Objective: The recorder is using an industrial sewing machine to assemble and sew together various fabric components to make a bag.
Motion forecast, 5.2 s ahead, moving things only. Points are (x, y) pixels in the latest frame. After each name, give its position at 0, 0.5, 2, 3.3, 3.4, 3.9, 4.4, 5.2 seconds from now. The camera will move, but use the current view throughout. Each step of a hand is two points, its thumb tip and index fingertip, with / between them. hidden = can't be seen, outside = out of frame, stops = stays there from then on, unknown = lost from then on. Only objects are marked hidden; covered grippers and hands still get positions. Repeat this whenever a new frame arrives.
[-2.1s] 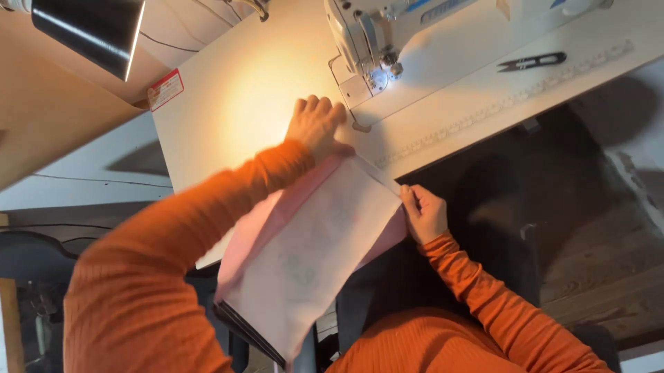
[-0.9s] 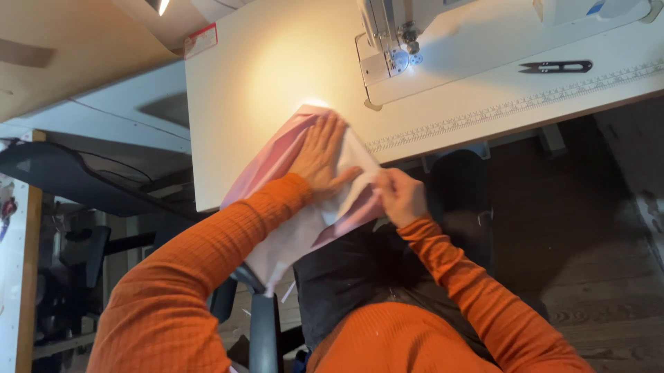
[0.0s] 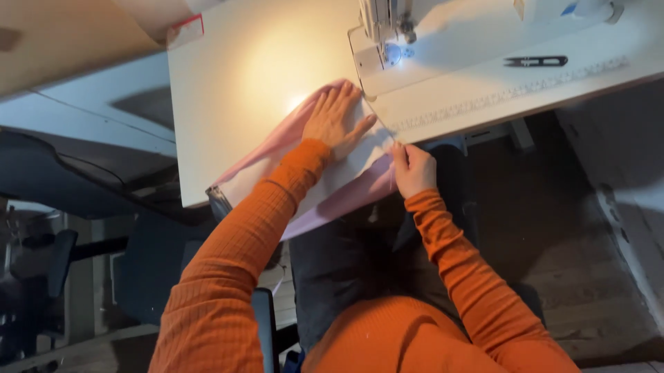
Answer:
pink, white and gray fabric bag: (306, 166) (311, 170) (242, 127) (266, 174) (269, 176) (267, 170) stops
left hand: (373, 124)/(358, 91) (392, 138)/(365, 96) (338, 94)/(330, 46) (364, 153)/(352, 101) (365, 154)/(352, 102) (366, 158)/(351, 97) (363, 163)/(351, 97) (372, 153)/(352, 93)
right hand: (395, 146)/(396, 158) (402, 155)/(409, 162) (325, 147)/(336, 103) (364, 204)/(368, 158) (370, 201)/(370, 157) (375, 197)/(373, 162) (380, 216)/(371, 166) (436, 182)/(421, 157)

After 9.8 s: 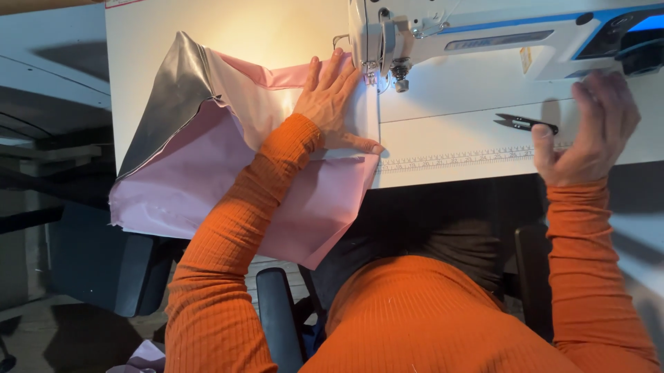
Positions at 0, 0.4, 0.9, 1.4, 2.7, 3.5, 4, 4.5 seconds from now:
left hand: (377, 160)/(356, 66) (377, 159)/(355, 70) (377, 159)/(356, 71) (378, 158)/(356, 74) (378, 159)/(358, 72) (380, 157)/(357, 59) (317, 194)/(309, 159) (153, 236)/(135, 222)
right hand: (532, 125)/(565, 92) (534, 130)/(571, 96) (540, 134)/(580, 99) (543, 138)/(576, 108) (453, 169)/(477, 141) (378, 212)/(387, 180) (379, 217)/(364, 210) (362, 210)/(348, 209)

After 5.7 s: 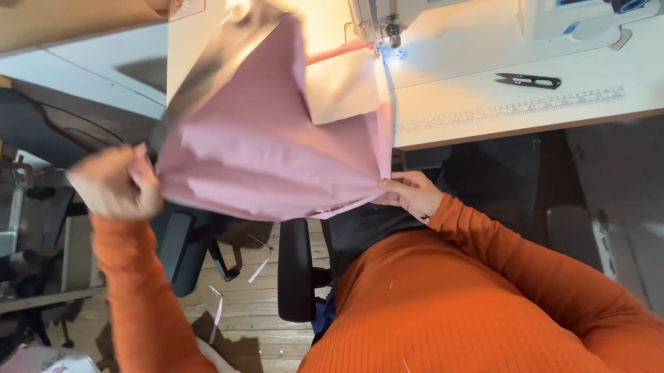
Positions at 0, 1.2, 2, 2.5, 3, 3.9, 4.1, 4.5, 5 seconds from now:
pink, white and gray fabric bag: (278, 116) (288, 128) (286, 130) (284, 126) (279, 126) (279, 131) (277, 128) (280, 126) (281, 121)
left hand: (144, 153)/(139, 162) (322, 121)/(316, 105) (373, 139)/(397, 92) (371, 145)/(393, 94) (370, 149)/(388, 94) (374, 105)/(374, 72) (374, 104)/(374, 71) (374, 103)/(375, 69) (377, 100)/(373, 62)
right hand: (384, 181)/(372, 180) (387, 162)/(380, 169) (382, 176)/(379, 189) (397, 165)/(403, 169) (383, 140)/(388, 113) (384, 150)/(385, 112) (383, 150)/(384, 111) (381, 149)/(386, 109) (378, 150)/(388, 106)

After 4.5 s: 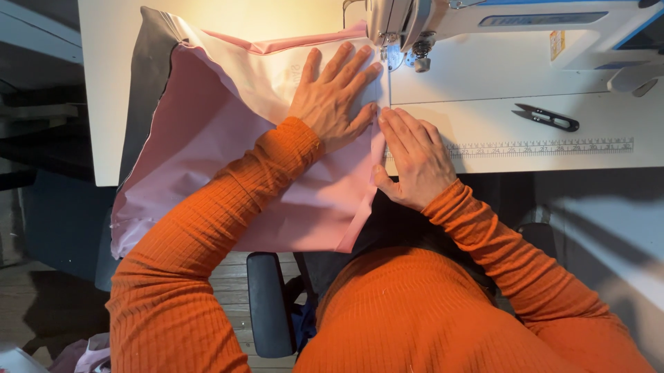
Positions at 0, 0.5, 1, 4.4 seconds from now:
pink, white and gray fabric bag: (253, 133) (254, 125) (252, 114) hidden
left hand: (371, 108)/(374, 64) (374, 105)/(372, 54) (376, 97)/(367, 40) unknown
right hand: (377, 168)/(385, 118) (373, 168)/(388, 116) (373, 157)/(390, 107) (538, 159)/(562, 153)

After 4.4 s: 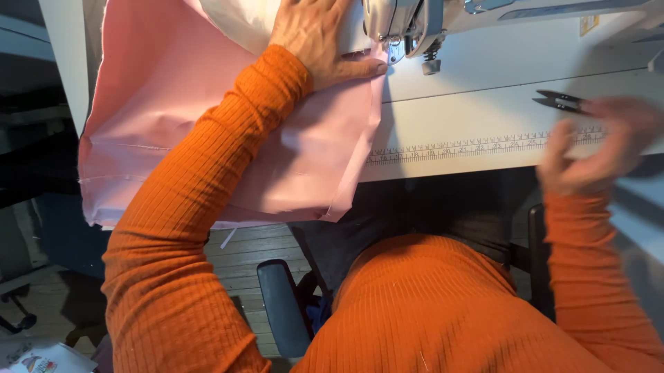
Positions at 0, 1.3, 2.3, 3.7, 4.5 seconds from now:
pink, white and gray fabric bag: hidden (204, 113) (256, 129) (244, 118) (250, 111)
right hand: (563, 118)/(592, 108) (391, 186)/(366, 192) (379, 160)/(386, 181) (369, 173)/(380, 200) (375, 169)/(373, 183)

